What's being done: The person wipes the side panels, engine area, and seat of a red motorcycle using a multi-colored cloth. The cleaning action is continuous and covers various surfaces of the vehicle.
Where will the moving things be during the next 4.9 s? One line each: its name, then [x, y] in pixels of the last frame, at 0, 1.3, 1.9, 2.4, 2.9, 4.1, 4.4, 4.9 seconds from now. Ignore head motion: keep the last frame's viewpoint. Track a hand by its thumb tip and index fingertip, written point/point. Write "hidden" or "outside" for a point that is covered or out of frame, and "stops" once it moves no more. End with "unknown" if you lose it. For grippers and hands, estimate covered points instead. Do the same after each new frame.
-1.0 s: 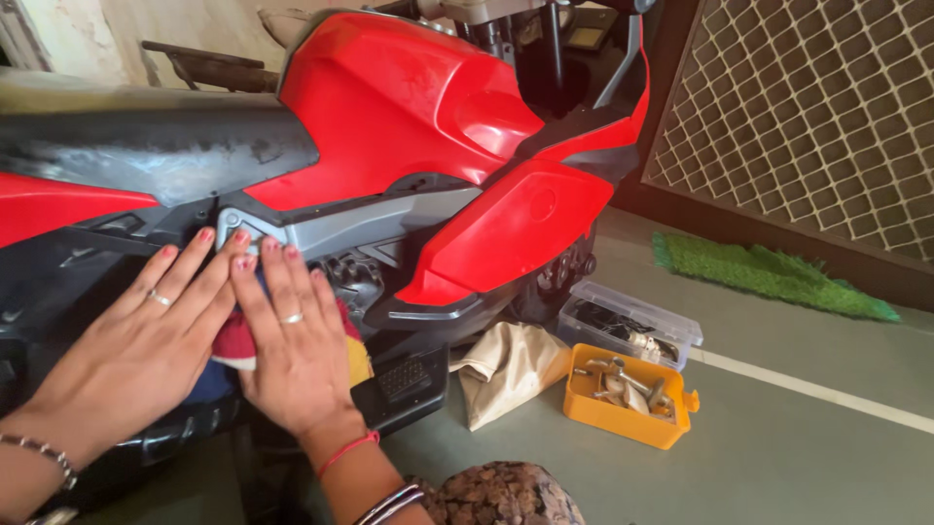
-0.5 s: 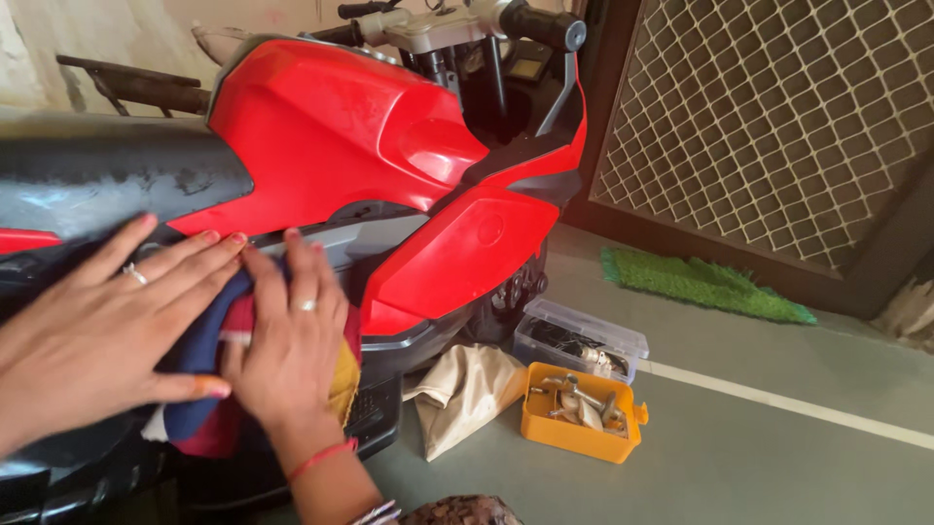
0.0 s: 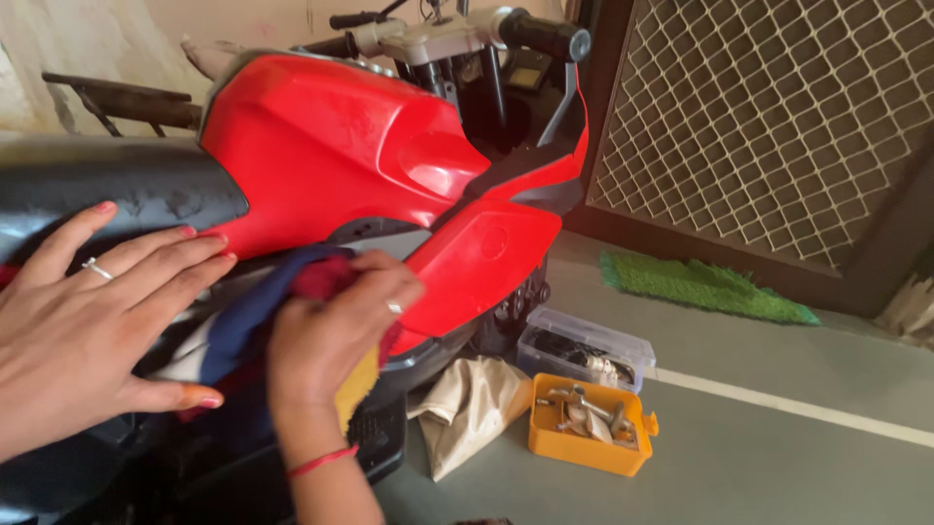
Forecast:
multi-colored cloth: [285, 332] [160, 233] [153, 196] [170, 188] [27, 156] [248, 84] [326, 130] [252, 100]
left hand: [213, 389]/[217, 252] outside outside outside outside [171, 101]/[162, 89] [221, 88]/[223, 90] [214, 45]/[221, 84]
right hand: [326, 303]/[352, 270] [81, 143]/[110, 105] [0, 126]/[30, 96] outside/[33, 101] outside [222, 43]/[211, 1] [260, 93]/[292, 75] [222, 87]/[200, 28]

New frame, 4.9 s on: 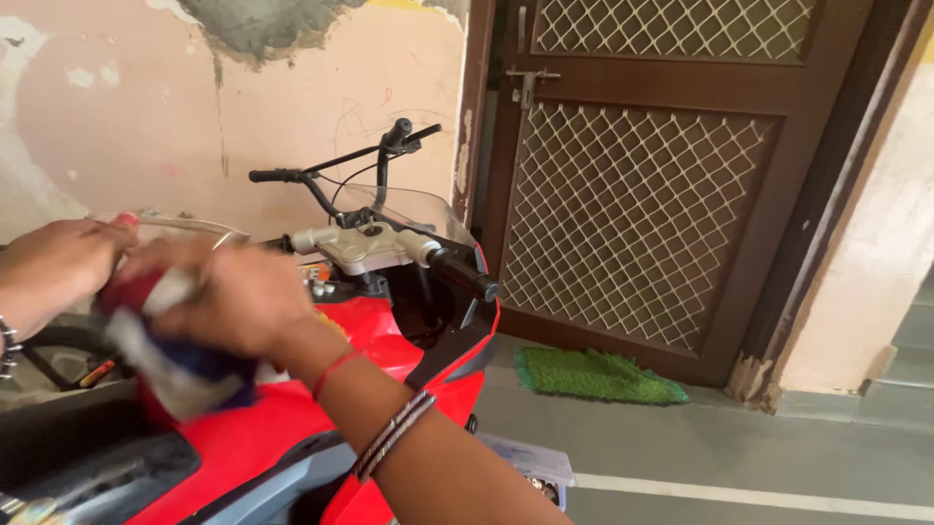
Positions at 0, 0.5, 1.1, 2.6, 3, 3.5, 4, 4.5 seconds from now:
multi-colored cloth: [190, 332] [353, 273] [330, 287] [93, 334] [106, 306] [118, 356] [120, 339] [148, 367]
red toy motorcycle: [241, 459] [241, 459] [241, 459] outside outside outside outside outside
left hand: [129, 228]/[133, 255] [286, 204]/[266, 240] [251, 230]/[250, 244] outside [112, 403]/[90, 265] [117, 378]/[130, 239] [111, 367]/[127, 254] [136, 343]/[160, 258]
right hand: [157, 328]/[133, 273] [256, 270]/[275, 264] [204, 277]/[251, 280] outside [43, 400]/[71, 320] [77, 370]/[158, 263] [72, 349]/[143, 266] [112, 355]/[187, 270]

